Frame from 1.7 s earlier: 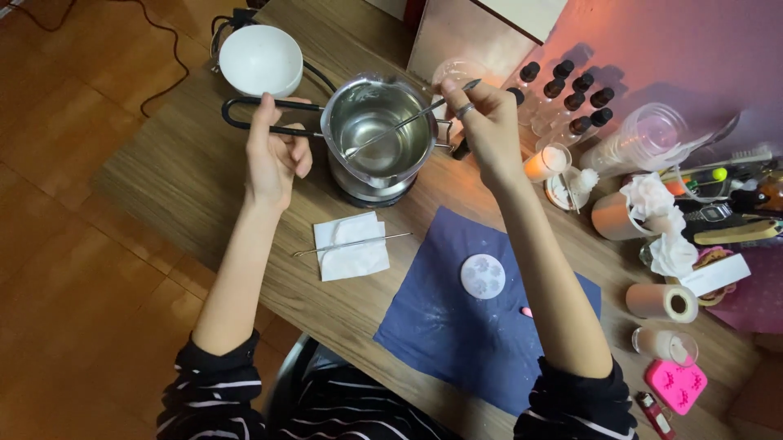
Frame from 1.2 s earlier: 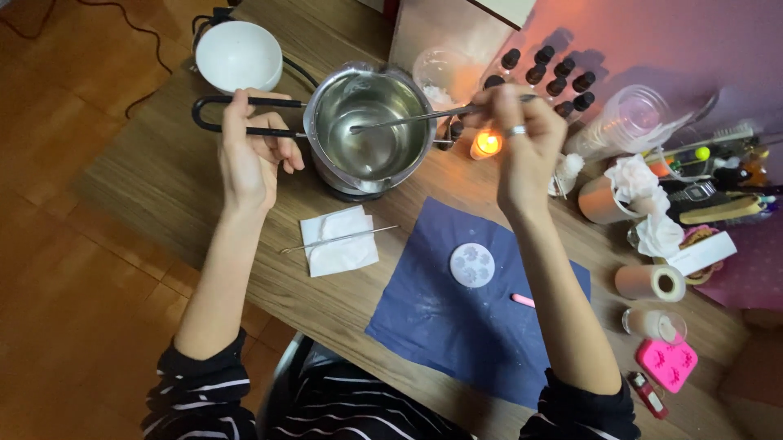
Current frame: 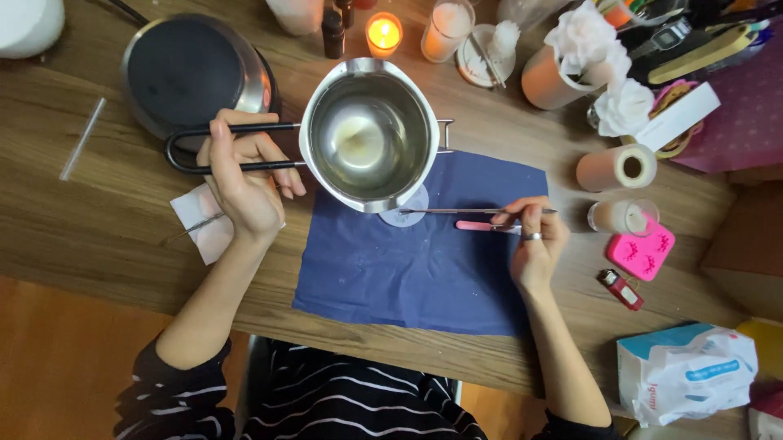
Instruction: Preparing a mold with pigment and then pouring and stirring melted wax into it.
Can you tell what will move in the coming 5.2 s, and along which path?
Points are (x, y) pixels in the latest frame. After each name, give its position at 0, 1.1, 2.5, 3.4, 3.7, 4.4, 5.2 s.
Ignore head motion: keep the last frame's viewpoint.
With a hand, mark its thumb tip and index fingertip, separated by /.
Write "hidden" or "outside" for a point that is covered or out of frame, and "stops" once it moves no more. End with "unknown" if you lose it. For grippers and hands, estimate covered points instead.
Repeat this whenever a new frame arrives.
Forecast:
steel melting pot with black handle: (368, 134) (368, 134) (374, 140) (407, 176) (435, 207) (464, 234) (449, 203)
metal stirring spatula: (477, 210) (444, 259) (509, 194) (531, 203) stops
left hand: (214, 127)/(279, 126) (211, 139)/(273, 131) (214, 135)/(275, 129) (330, 267)/(330, 231) (379, 313)/(366, 270) (426, 347)/(400, 299) (426, 334)/(433, 365)
right hand: (536, 205)/(506, 212) (473, 321)/(463, 297) (571, 192)/(558, 203) (421, 299)/(417, 303) (408, 287)/(375, 256) (409, 299)/(391, 283) (415, 301)/(398, 272)

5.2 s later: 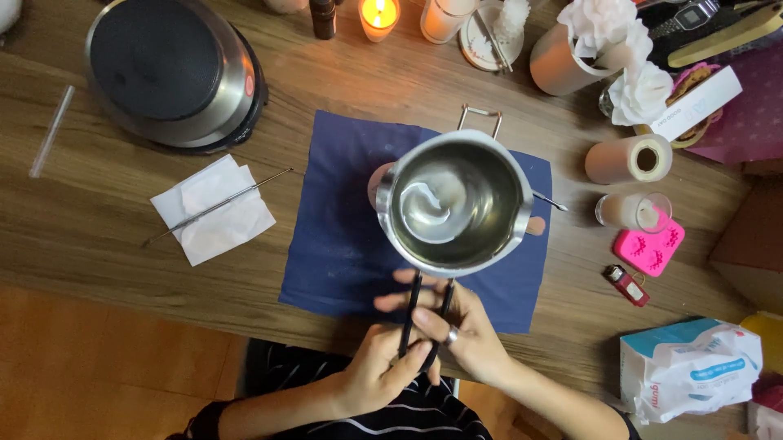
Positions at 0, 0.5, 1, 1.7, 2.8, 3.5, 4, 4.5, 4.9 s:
steel melting pot with black handle: (454, 203) (472, 153) (477, 135) (480, 137) (456, 152) (477, 136) stops
round white silicone flower mold: (379, 187) (379, 187) (379, 187) (369, 173) (372, 180) (381, 179) stops
left hand: (429, 346)/(436, 376) (470, 361)/(435, 350) (383, 231)/(404, 161) (384, 214)/(379, 141) (348, 152)/(349, 162) (365, 196)/(389, 198) (359, 201)/(390, 191) (374, 192)/(404, 184) (379, 196)/(389, 191)
right hand: (417, 310)/(398, 276) (459, 268)/(448, 251) (487, 231)/(475, 216) (473, 240)/(473, 219) (457, 242)/(459, 227) (468, 230)/(467, 218) stops

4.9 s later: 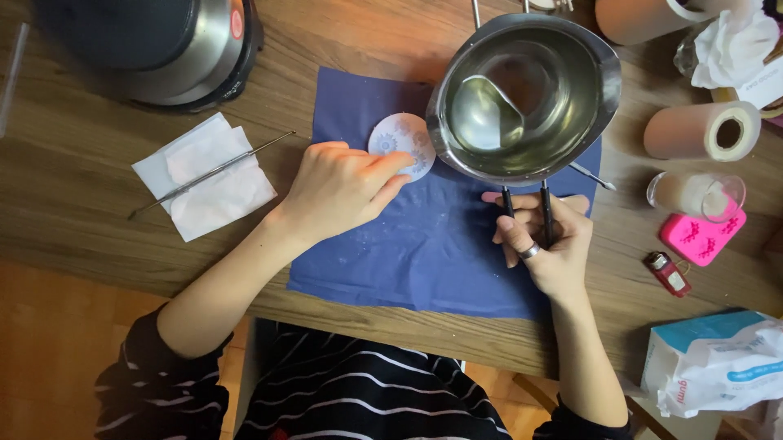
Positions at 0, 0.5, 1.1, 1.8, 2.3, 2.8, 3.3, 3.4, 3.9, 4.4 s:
steel melting pot with black handle: (522, 100) (522, 99) (523, 98) (507, 114) (500, 117) (498, 119) (492, 123) stops
left hand: (396, 168)/(407, 163) (396, 163)/(396, 178) (379, 176)/(408, 176) (369, 117)/(323, 155) (353, 118)/(326, 153) (357, 127)/(331, 151) (358, 129)/(333, 148) stops
right hand: (498, 218)/(499, 200) (497, 217)/(496, 200) (495, 217)/(496, 198) (485, 220)/(489, 206) (485, 223)/(489, 205) (487, 221)/(492, 205) (486, 229)/(494, 213) (487, 228)/(496, 210) (490, 227)/(498, 216) (486, 226)/(494, 219)

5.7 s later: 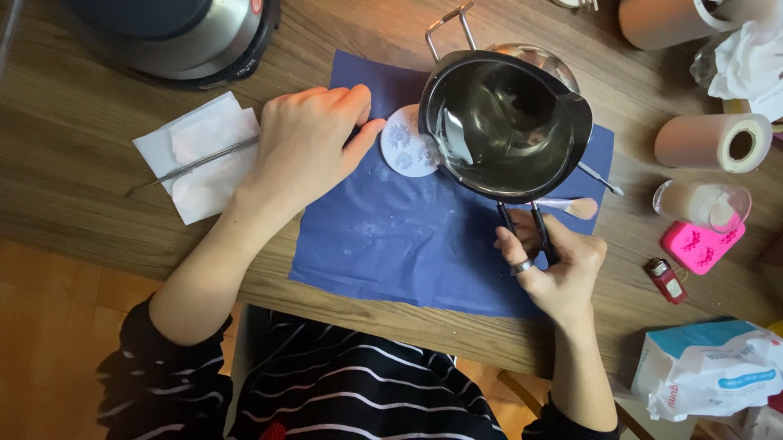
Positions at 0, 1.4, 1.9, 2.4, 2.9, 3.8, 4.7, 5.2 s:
steel melting pot with black handle: (505, 125) (502, 126) (502, 126) (500, 126) (501, 127) (497, 123) (560, 99) (543, 96)
right hand: (494, 227)/(507, 242) (495, 231)/(508, 243) (502, 230)/(511, 245) (501, 232)/(511, 245) (502, 232)/(512, 247) (497, 231)/(506, 243) (529, 220)/(536, 217) (517, 213)/(520, 221)

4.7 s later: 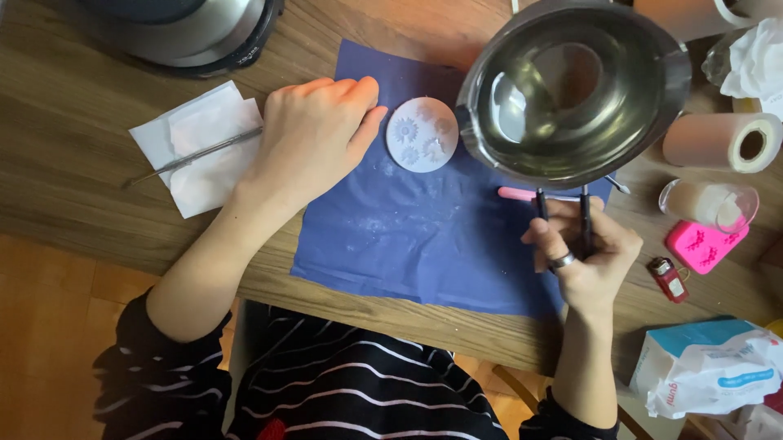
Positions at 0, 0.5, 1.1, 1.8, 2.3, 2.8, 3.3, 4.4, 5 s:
steel melting pot with black handle: (573, 94) (556, 90) (539, 90) (536, 91) (535, 91) (534, 90) (570, 77) (516, 56) (514, 58)
right hand: (537, 218)/(543, 215) (526, 211)/(528, 218) (516, 207)/(516, 207) (515, 210)/(515, 204) (514, 212)/(514, 225) (512, 210)/(514, 205) (535, 208)/(537, 199) (510, 183)/(518, 181) (511, 183)/(519, 191)

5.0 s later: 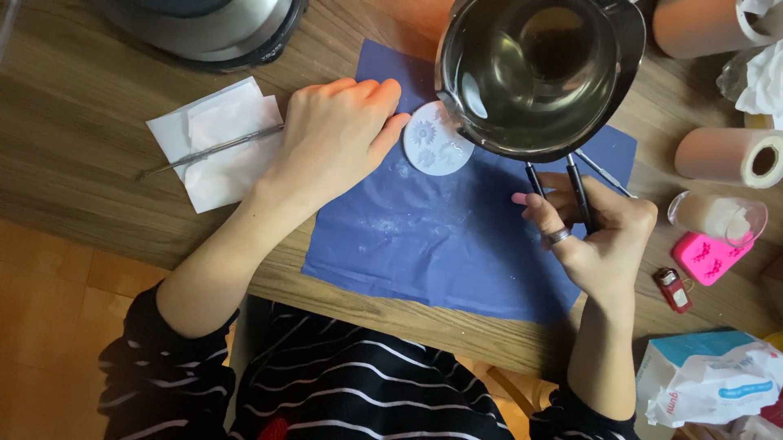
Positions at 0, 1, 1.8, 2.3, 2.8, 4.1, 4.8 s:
steel melting pot with black handle: (540, 66) (534, 71) (556, 65) (539, 77) (504, 93) (505, 84) (499, 87)
right hand: (531, 190)/(537, 199) (528, 195)/(537, 197) (539, 197)/(545, 186) (531, 206)/(537, 214) (521, 212)/(532, 211) (515, 206)/(524, 195) (510, 210)/(520, 195)

